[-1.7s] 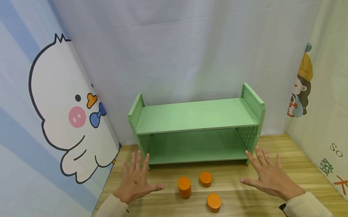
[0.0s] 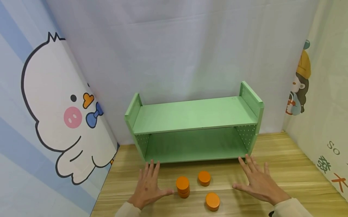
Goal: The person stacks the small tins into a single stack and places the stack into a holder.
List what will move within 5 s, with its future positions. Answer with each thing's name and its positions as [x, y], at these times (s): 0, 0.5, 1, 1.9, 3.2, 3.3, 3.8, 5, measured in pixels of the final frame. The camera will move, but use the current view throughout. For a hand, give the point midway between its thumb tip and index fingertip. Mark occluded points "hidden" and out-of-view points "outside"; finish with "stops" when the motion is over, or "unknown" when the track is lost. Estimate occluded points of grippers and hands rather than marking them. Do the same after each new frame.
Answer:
left hand: [165, 171] [167, 172] [171, 175] [177, 177] [180, 179] stops
right hand: [230, 166] [228, 169] [224, 171] [219, 179] [211, 190] [210, 190] [209, 193] [207, 190]

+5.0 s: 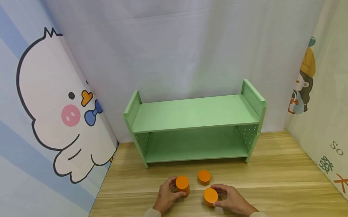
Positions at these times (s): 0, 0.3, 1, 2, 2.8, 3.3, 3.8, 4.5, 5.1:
small round orange tin: [211, 197] [209, 195] [207, 191] [202, 186] [196, 184] [193, 182] [190, 181] [186, 180] [183, 180]
right hand: [207, 189] [206, 187] [203, 184] [198, 180] [193, 177] [190, 176] [188, 175] [184, 174] [180, 173]

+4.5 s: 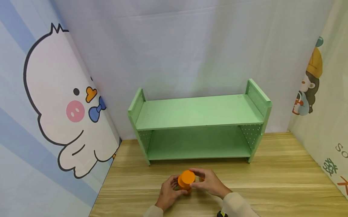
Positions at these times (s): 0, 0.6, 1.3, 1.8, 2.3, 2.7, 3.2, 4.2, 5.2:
right hand: [186, 172] [183, 171] [182, 171] [182, 171] [188, 168] [193, 166] [198, 166] [203, 168] [202, 170]

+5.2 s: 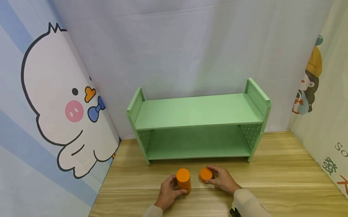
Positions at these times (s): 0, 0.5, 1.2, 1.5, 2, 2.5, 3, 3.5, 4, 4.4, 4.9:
small round orange tin: [206, 175] [206, 175] [204, 173] [204, 171] [204, 170] [203, 168] [201, 165] [199, 164] [196, 165] [194, 166] [192, 167]
right hand: [202, 170] [202, 169] [201, 167] [200, 165] [199, 164] [199, 162] [198, 159] [196, 159] [193, 160] [191, 160] [189, 162]

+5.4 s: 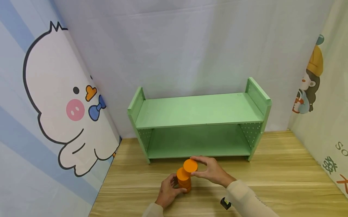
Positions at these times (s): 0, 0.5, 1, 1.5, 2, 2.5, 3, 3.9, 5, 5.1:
small round orange tin: [190, 167] [188, 169] [185, 170] [184, 171] [183, 171] [184, 171] stops
right hand: [187, 162] [185, 163] [183, 164] [181, 165] [181, 165] [183, 166] [187, 173] [184, 178] [184, 176] [184, 175]

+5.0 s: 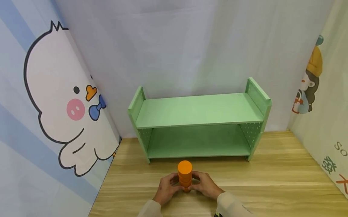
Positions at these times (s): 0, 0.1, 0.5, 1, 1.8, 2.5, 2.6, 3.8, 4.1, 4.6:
stack of two orange tins: [185, 184] [186, 184] [188, 181] [191, 175] [194, 168] [196, 160] [196, 160] [197, 142] [197, 138] [198, 130]
small round orange tin: [185, 177] [185, 176] [187, 172] [191, 166] [194, 159] [197, 150] [197, 149] [198, 130] [198, 124] [198, 116]
small round orange tin: [185, 169] [185, 168] [187, 164] [191, 158] [195, 150] [198, 141] [198, 139] [198, 119] [198, 114] [199, 104]
left hand: [182, 176] [181, 176] [183, 172] [187, 168] [190, 162] [191, 156] [191, 155] [192, 139] [193, 134] [193, 126]
right hand: [184, 176] [184, 175] [186, 172] [189, 168] [192, 163] [194, 156] [194, 155] [196, 138] [197, 134] [197, 126]

